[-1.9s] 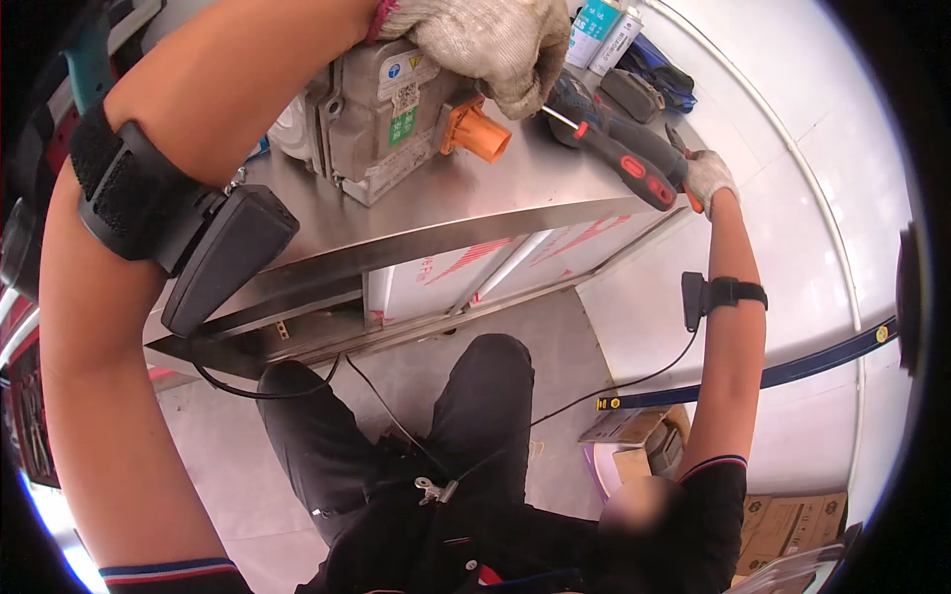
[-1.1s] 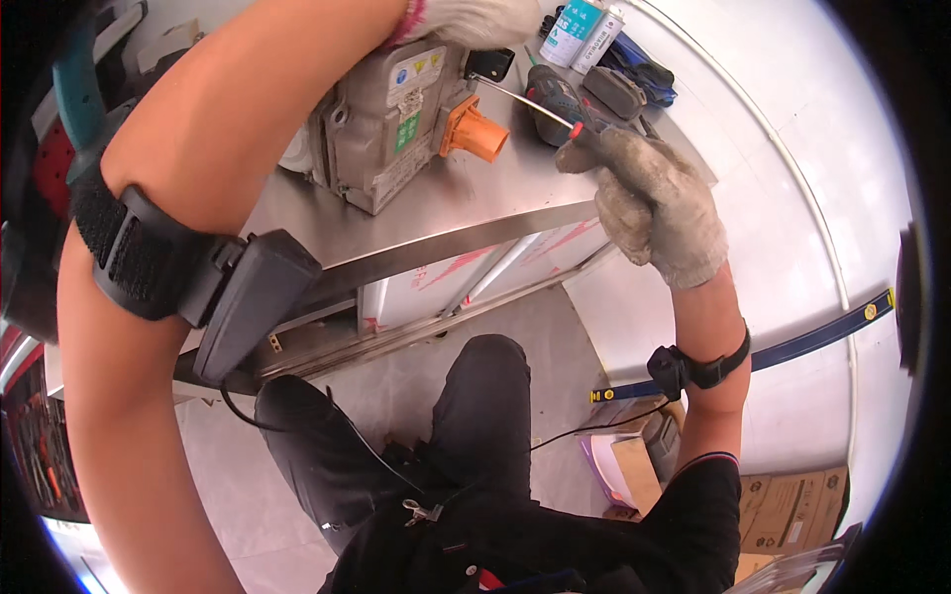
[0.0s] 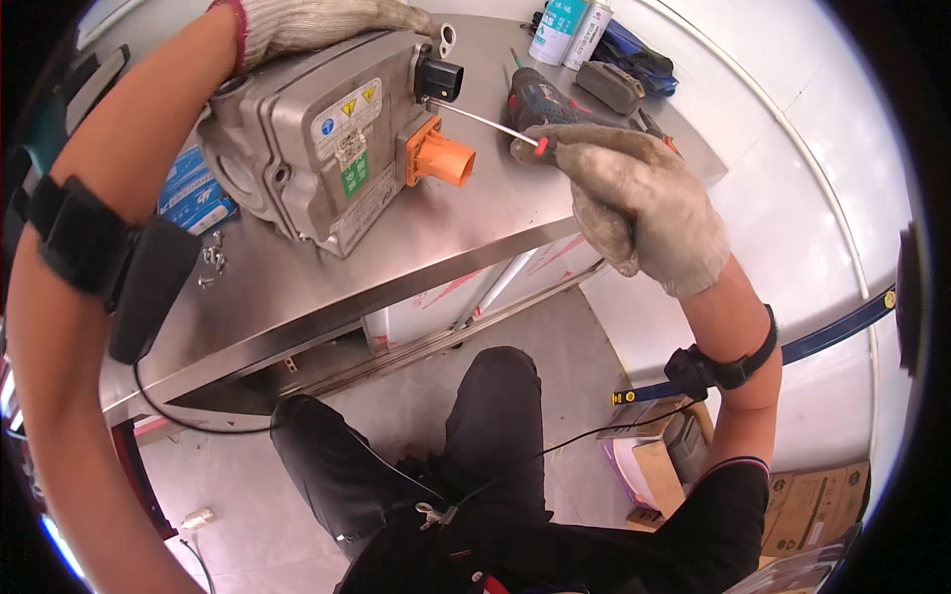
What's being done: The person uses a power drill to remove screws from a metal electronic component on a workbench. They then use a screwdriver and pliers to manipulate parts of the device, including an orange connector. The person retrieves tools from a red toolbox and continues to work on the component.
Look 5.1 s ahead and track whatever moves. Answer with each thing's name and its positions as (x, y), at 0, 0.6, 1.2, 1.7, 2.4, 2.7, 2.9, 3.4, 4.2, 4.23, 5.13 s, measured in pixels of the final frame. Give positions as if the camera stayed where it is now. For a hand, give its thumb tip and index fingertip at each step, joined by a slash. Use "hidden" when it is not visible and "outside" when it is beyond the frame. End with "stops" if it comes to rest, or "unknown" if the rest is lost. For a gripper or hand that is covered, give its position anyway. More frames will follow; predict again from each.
red and black screwdriver: (559, 151) (557, 139) (548, 153) (497, 135) (558, 165) (494, 129) hidden hidden hidden hidden (491, 130)
gray metal component with orange connector: (319, 141) (306, 150) (302, 151) (297, 156) (315, 140) (318, 120) stops
left hand: (438, 27)/(407, 19) (412, 35)/(396, 33) (384, 17)/(379, 30) (381, 25)/(381, 34) (407, 26)/(366, 2) (373, 20)/outside (337, 202)/(286, 106) (144, 496)/(103, 466) (136, 473)/(116, 464) (135, 468)/(116, 459) (41, 369)/(15, 349)
right hand: (571, 162)/(537, 161) (565, 154)/(541, 133) (560, 178)/(518, 134) (568, 179)/(510, 129) (563, 177)/(530, 138) (528, 174)/(515, 132) (516, 151)/(507, 115) (516, 121)/(516, 97) (529, 125)/(524, 105) (529, 125)/(524, 105) (487, 139)/(494, 112)

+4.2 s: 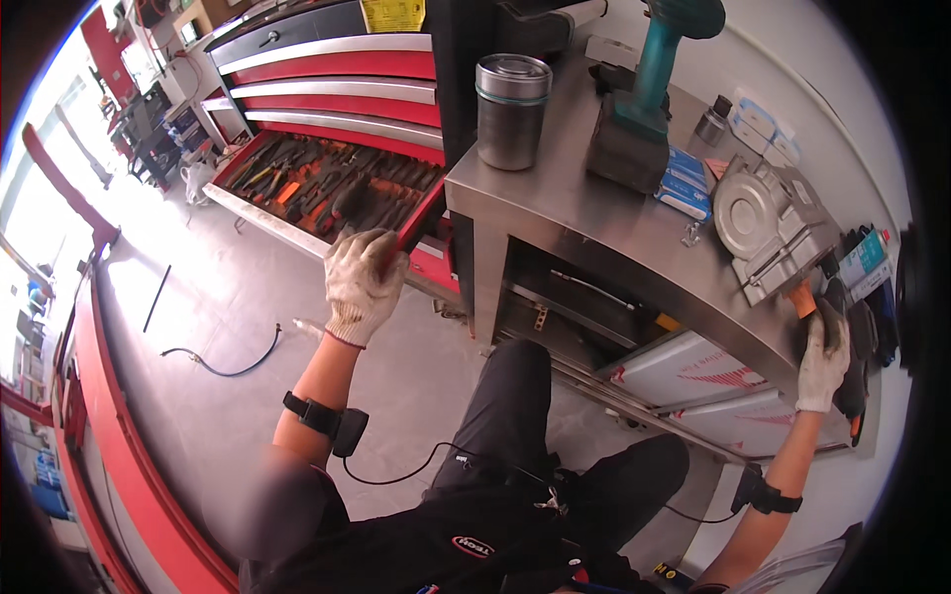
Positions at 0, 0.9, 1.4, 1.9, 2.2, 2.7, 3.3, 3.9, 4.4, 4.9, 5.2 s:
red and black screwdriver: hidden (811, 308) (812, 319) (813, 330) stops
red drawer of pliers: (327, 190) (391, 209) stops
red drawer of sockets and wrenches: (334, 95) (334, 95) (328, 105) (330, 105) (314, 111) (290, 146) (289, 168) stops
left hand: (398, 257)/(390, 236) (378, 119)/(368, 80) (375, 101)/(367, 68) (364, 115)/(343, 103) (309, 164)/(302, 140) (257, 241)/(246, 210) (251, 105)/(251, 105) (272, 126)/(269, 127) (280, 138)/(276, 128) (225, 84)/(242, 81) (324, 111)/(334, 100)
right hand: (821, 318)/(824, 303) (806, 309)/(814, 295) (777, 369)/(781, 354) outside/(488, 581) (456, 592)/(494, 563) (519, 468)/(474, 419) (712, 260)/(719, 227) (709, 267)/(712, 235) (708, 268)/(720, 232) (700, 266)/(708, 239) (697, 259)/(698, 240)

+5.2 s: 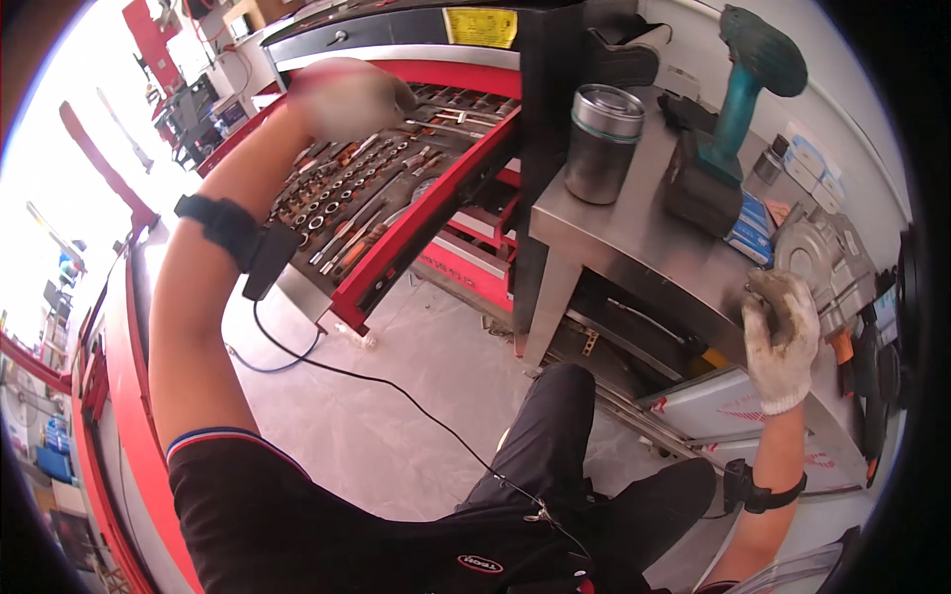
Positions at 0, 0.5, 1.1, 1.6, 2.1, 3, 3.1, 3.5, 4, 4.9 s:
gray metal component with orange connector: (822, 267) (822, 267) (822, 267) (822, 267) (822, 267) (822, 267) (822, 267) (822, 267) (822, 267) (774, 244)
black-handled socket driver: hidden hidden hidden hidden (436, 107) (734, 478) (735, 479) (735, 458) (767, 465) (853, 386)
left hand: (398, 119)/(407, 108) (406, 138)/(421, 128) (404, 141)/(405, 137) (412, 143)/(411, 138) (396, 84)/(391, 81) (772, 301)/(779, 274) (772, 303)/(780, 277) (774, 326)/(781, 302) (815, 369)/(819, 330) (855, 249)/(836, 219)
right hand: (755, 302)/(759, 284) (747, 308)/(754, 288) (750, 307)/(756, 287) (757, 306)/(761, 282) (753, 301)/(758, 279) (711, 508)/(730, 462) (713, 506)/(731, 462) (716, 482)/(715, 442) (741, 481)/(752, 443) (847, 415)/(853, 388)

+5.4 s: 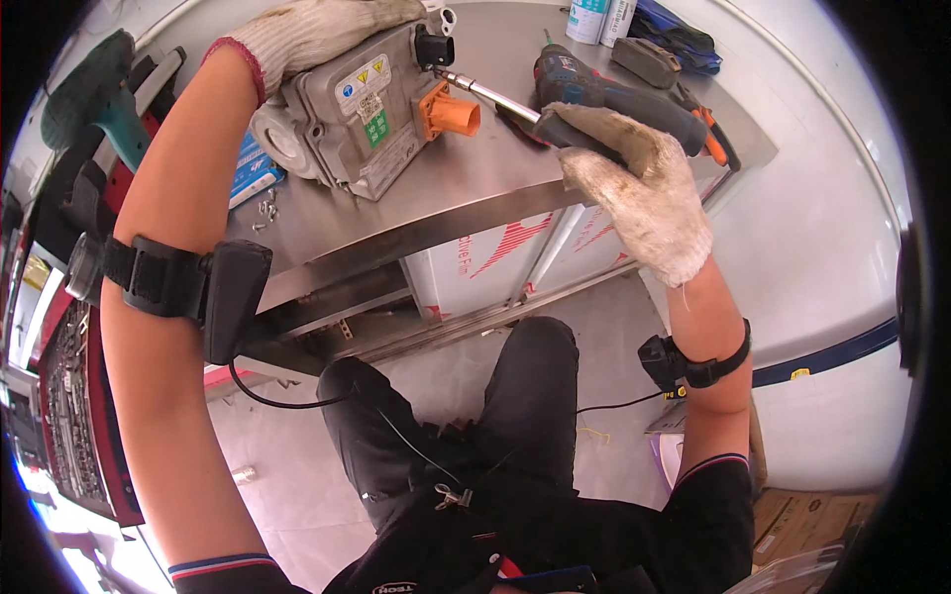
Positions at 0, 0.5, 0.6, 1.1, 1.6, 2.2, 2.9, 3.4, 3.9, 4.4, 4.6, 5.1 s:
black-handled socket driver: (545, 125) (554, 100) (557, 105) (558, 109) (552, 118) (551, 120) (554, 106) (553, 103) (560, 104) stops
left hand: (424, 8)/(394, 28) outside/(380, 16) (396, 1)/(385, 16) (387, 4)/(397, 14) (397, 21)/(397, 19) (429, 16)/(429, 24) (422, 24)/(419, 8) (430, 13)/(417, 17) stops
right hand: (572, 163)/(553, 121) (587, 107)/(567, 102) (576, 115)/(556, 106) (587, 137)/(565, 95) (576, 128)/(567, 112) (604, 124)/(589, 110) (622, 110)/(599, 104) (609, 118)/(601, 97) (614, 115)/(610, 88) (625, 117)/(619, 84) (614, 118)/(612, 84) (627, 115)/(606, 97)

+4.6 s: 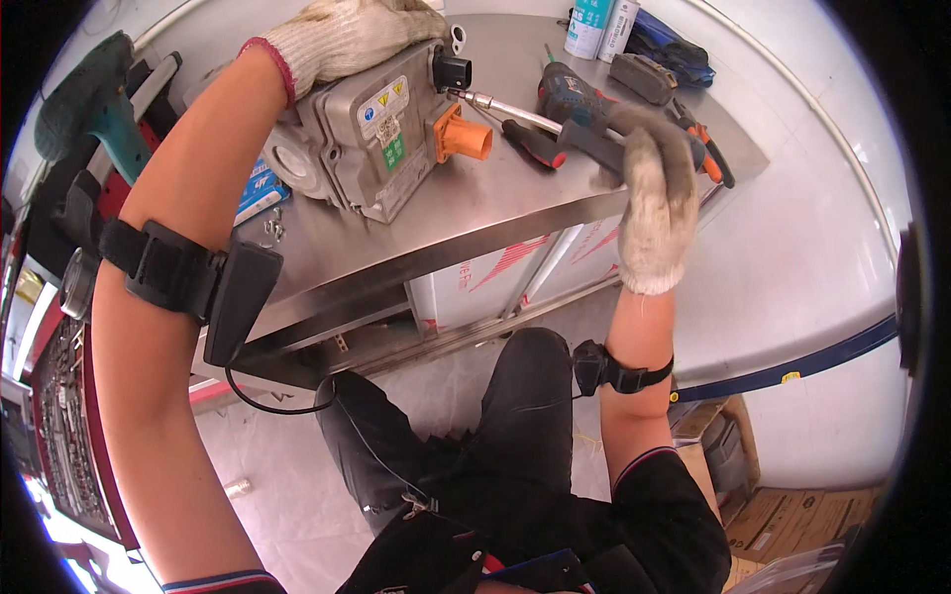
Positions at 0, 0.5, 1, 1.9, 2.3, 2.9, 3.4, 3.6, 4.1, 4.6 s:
gray metal component with orange connector: (361, 134) (362, 134) (369, 133) (352, 132) (339, 126) (351, 143) (343, 137) (340, 138) (348, 149) (348, 124)
black-handled socket driver: (568, 134) (567, 135) (564, 138) (572, 142) (571, 145) (549, 139) (526, 154) (676, 89) (633, 85) (606, 84)
left hand: (447, 29)/(430, 36) (443, 28)/(426, 29) (438, 28)/(421, 35) (429, 30)/(409, 35) (415, 32)/(413, 28) (433, 90)/(441, 86) (415, 85)/(415, 77) (416, 88)/(411, 73) (453, 104)/(446, 90) (212, 161)/(230, 144)
right hand: (622, 145)/(620, 110) (634, 141)/(613, 122) (643, 155)/(630, 125) (628, 152)/(616, 125) (616, 166)/(604, 133) (586, 162)/(582, 137) (578, 181)/(567, 151) (688, 115)/(671, 97) (613, 81)/(607, 73) (607, 88)/(616, 86)

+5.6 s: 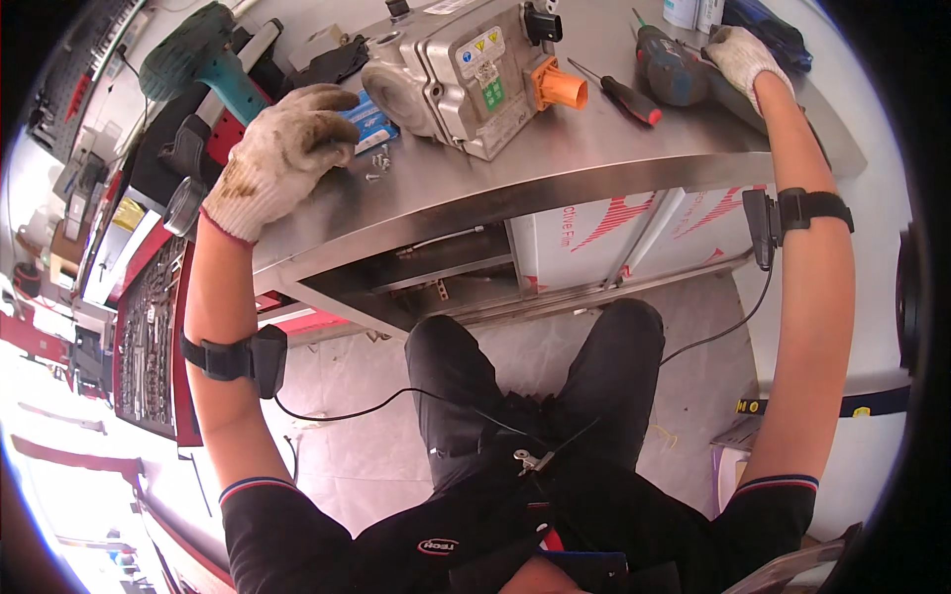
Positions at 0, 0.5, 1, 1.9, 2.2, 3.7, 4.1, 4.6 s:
gray metal component with orange connector: (453, 77) (453, 77) (460, 81) (468, 83) (469, 84) (482, 89) (477, 89) (471, 86)
dark blue cordless drill with green bit: (684, 74) (684, 74) (686, 71) (737, 368) (718, 322) (715, 308) (698, 323) (698, 351)
left hand: (340, 150)/(346, 136) (336, 114)/(349, 98) outside outside/(522, 7) outside/(522, 4) outside/(528, 2) outside outside
right hand: (711, 47)/(717, 45) (711, 40)/(720, 42) (715, 93)/(701, 55) (681, 387)/(690, 332) (678, 368)/(671, 312) (668, 355)/(677, 305) (650, 394)/(647, 325) (632, 395)/(630, 356)

